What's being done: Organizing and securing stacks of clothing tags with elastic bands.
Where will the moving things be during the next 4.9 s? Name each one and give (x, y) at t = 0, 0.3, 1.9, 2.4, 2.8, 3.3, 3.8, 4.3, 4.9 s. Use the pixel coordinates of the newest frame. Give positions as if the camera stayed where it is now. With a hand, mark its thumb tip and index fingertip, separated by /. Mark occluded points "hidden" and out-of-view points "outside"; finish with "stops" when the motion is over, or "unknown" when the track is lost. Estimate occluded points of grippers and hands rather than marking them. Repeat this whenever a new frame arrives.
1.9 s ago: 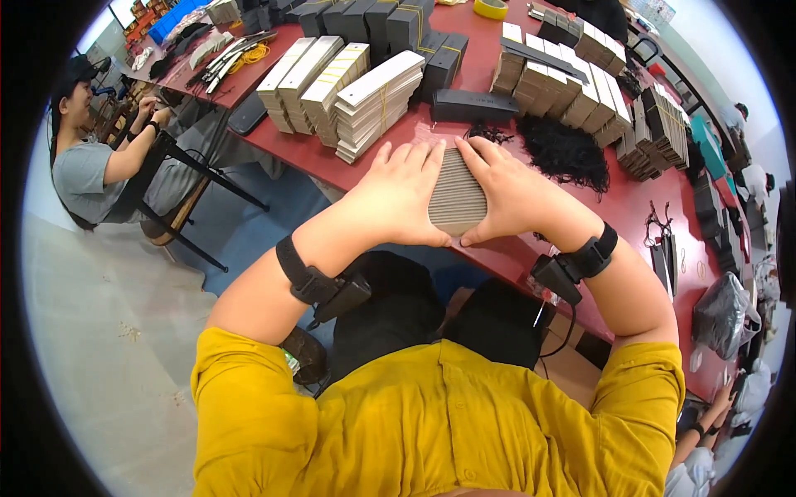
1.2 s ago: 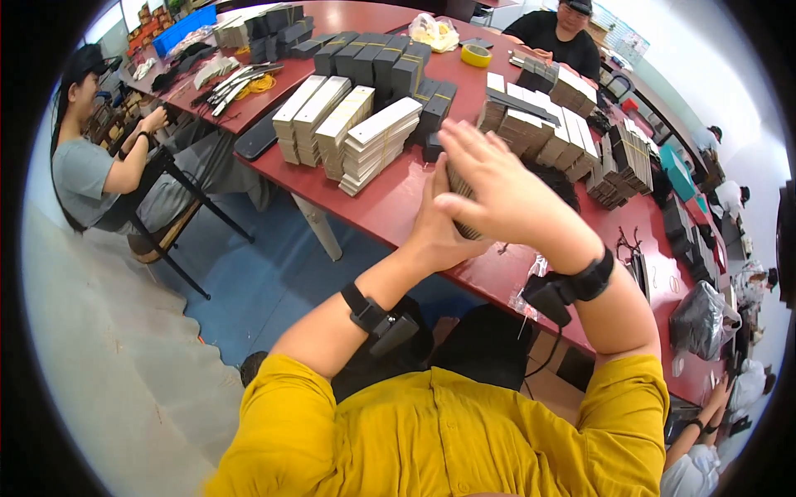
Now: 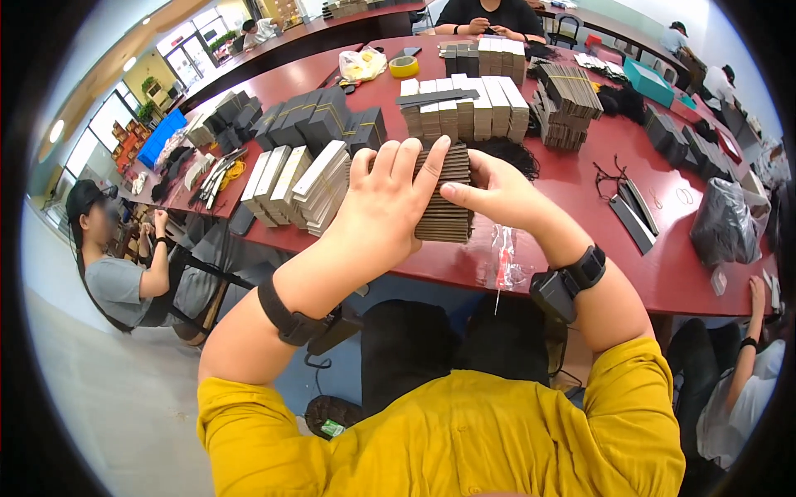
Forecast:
stack of grey tags with black strings: (444, 199) (451, 200) (398, 215) (411, 207) (418, 201) (419, 200) (410, 207) (412, 204) (426, 202)
yellow rubber band: (684, 195) (684, 195) hidden hidden (571, 232) (599, 233) (567, 207) (557, 235) hidden
left hand: (411, 224)/(441, 143) (405, 216)/(460, 145) (424, 259)/(410, 224) (441, 244)/(376, 179) (441, 240)/(373, 177) (437, 240)/(376, 173) (433, 243)/(373, 176) (435, 241)/(371, 176) (453, 238)/(378, 179)
right hand: (444, 189)/(447, 162) (485, 216)/(480, 204) (689, 207)/(688, 202) (689, 166)/(686, 165) (584, 227)/(579, 213) (616, 231)/(605, 209) (600, 206)/(592, 201) (581, 206)/(575, 211) (407, 189)/(415, 182)

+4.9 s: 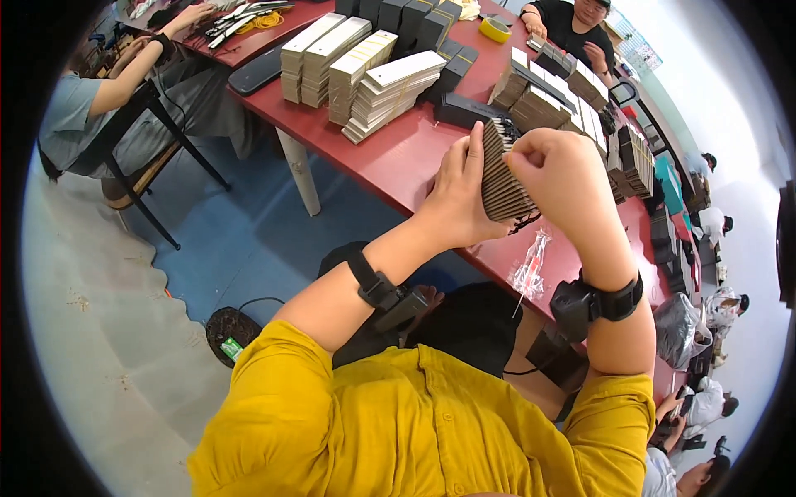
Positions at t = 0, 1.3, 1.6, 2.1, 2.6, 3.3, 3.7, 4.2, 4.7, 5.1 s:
stack of grey tags with black strings: (504, 178) (506, 175) (507, 179) (506, 177) (505, 178) (504, 175) (502, 178) (499, 182) (497, 185) (489, 190)
yellow rubber band: hidden (542, 163) (550, 183) (553, 175) (568, 191) (529, 171) (501, 158) (490, 154) (511, 163) (526, 169)
left hand: (502, 225)/(471, 124) (508, 219)/(519, 150) (504, 222)/(519, 155) (504, 222)/(513, 146) (503, 217)/(514, 146) (505, 214)/(496, 117) (512, 217)/(519, 155) (495, 217)/(510, 166) (507, 224)/(499, 142) (505, 226)/(494, 152)
right hand: (514, 160)/(521, 157) (547, 151)/(539, 162) (553, 170)/(545, 187) (545, 153)/(536, 154) (594, 183)/(572, 181) (549, 143)/(503, 131) (459, 170)/(486, 115) (470, 190)/(482, 113) (515, 214)/(477, 139) (512, 219)/(480, 152)

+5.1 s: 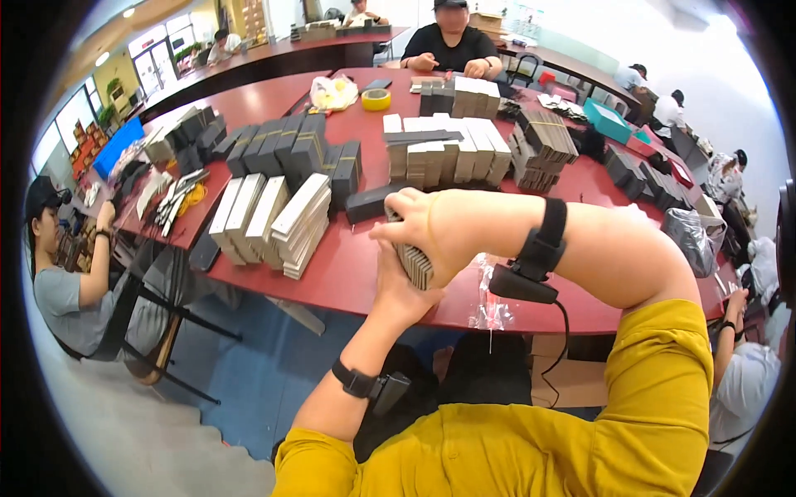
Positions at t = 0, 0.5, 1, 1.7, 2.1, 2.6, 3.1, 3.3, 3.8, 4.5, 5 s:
stack of grey tags with black strings: (413, 257) (415, 259) (423, 275) (422, 267) (434, 280) (422, 273) (405, 279) (396, 283) (404, 281) (400, 268) (384, 251)
yellow rubber band: (430, 224) (431, 223) (410, 221) (379, 217) (411, 296) (384, 291) (369, 261) (372, 262) (381, 264) (393, 268) (382, 255)
left hand: (448, 277)/(403, 222) (444, 288)/(406, 226) (410, 237)/(429, 226) (367, 253)/(367, 246) (388, 317)/(384, 315) (352, 333)/(347, 341) (322, 296)/(323, 239) (405, 291)/(353, 219) (399, 279)/(404, 216) (399, 259)/(404, 223) (396, 250)/(405, 207)
right hand: (441, 272)/(385, 234) (441, 272)/(404, 237) (413, 271)/(392, 234) (430, 281)/(398, 240) (429, 277)/(400, 240) (415, 282)/(387, 234) (399, 283)/(393, 237) (374, 276)/(388, 235) (401, 255)/(398, 237) (396, 228)/(400, 216) (390, 205)/(388, 213)

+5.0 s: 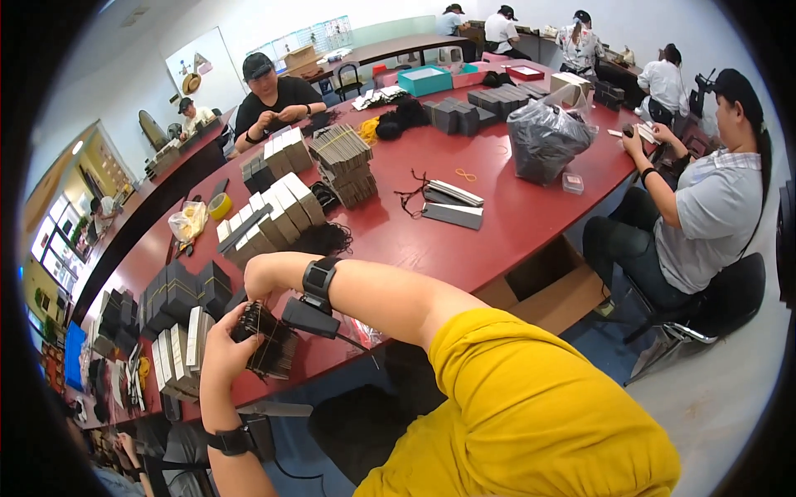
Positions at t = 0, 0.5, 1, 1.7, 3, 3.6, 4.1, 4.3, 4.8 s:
stack of grey tags with black strings: (265, 340) (268, 338) (252, 347) (261, 337) (592, 156) (375, 320) (346, 320) (398, 265) (393, 144)
yellow rubber band: (266, 344) (270, 343) (256, 351) (257, 339) (596, 141) (385, 315) (353, 318) (400, 258) (386, 135)
left hand: (257, 341)/(246, 306) (259, 338)/(250, 303) (258, 358)/(226, 345) (281, 357)/(257, 334) (321, 348)/(312, 318) (376, 331)/(356, 301) (351, 333)/(327, 300) (334, 332)/(309, 282) (304, 346)/(284, 325)
right hand: (255, 301)/(260, 307) (271, 320)/(256, 319) (288, 283)/(282, 272) (523, 208)/(514, 195) (602, 157)/(585, 147) (411, 328)/(378, 326) (377, 349)/(368, 316) (414, 286)/(408, 267) (394, 146)/(400, 153)

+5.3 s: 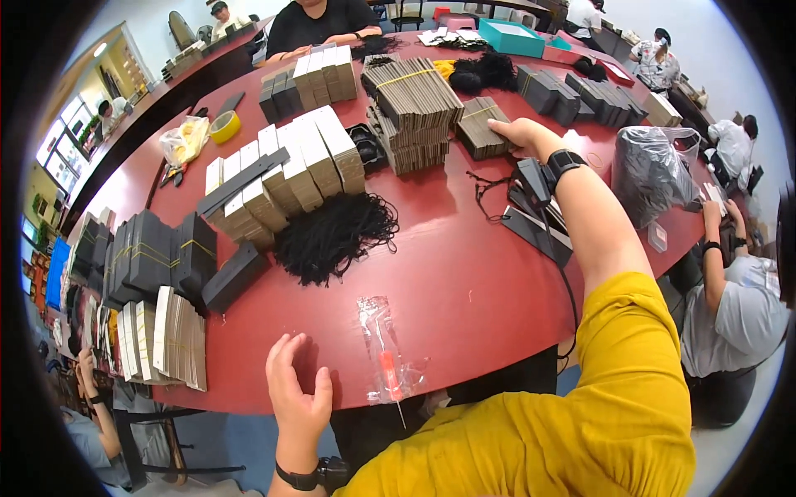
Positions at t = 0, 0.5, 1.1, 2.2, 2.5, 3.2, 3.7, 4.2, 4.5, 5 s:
banded bundle of grey tags with black strings: (412, 89) (412, 89) (412, 89) (408, 76) (419, 43) (377, 372) (408, 87) (403, 87) (396, 83) (410, 90)
yellow rubber band: (478, 113) (472, 119) (466, 126) hidden hidden hidden hidden hidden hidden hidden
left hand: (319, 372)/(296, 341) (318, 371)/(300, 340) (321, 374)/(303, 343) (322, 367)/(301, 339) (298, 369)/(278, 321) (319, 389)/(344, 322) (302, 372)/(275, 332) (318, 376)/(285, 338) (319, 379)/(287, 342) (319, 371)/(288, 333)
right hand: (482, 123)/(497, 139) (491, 130)/(482, 113) (459, 143)/(490, 115) (388, 112)/(425, 66) (422, 75)/(435, 69) (428, 366)/(409, 323) (427, 65)/(428, 77) (381, 95)/(431, 46) (384, 91)/(420, 45) (462, 106)/(477, 103)

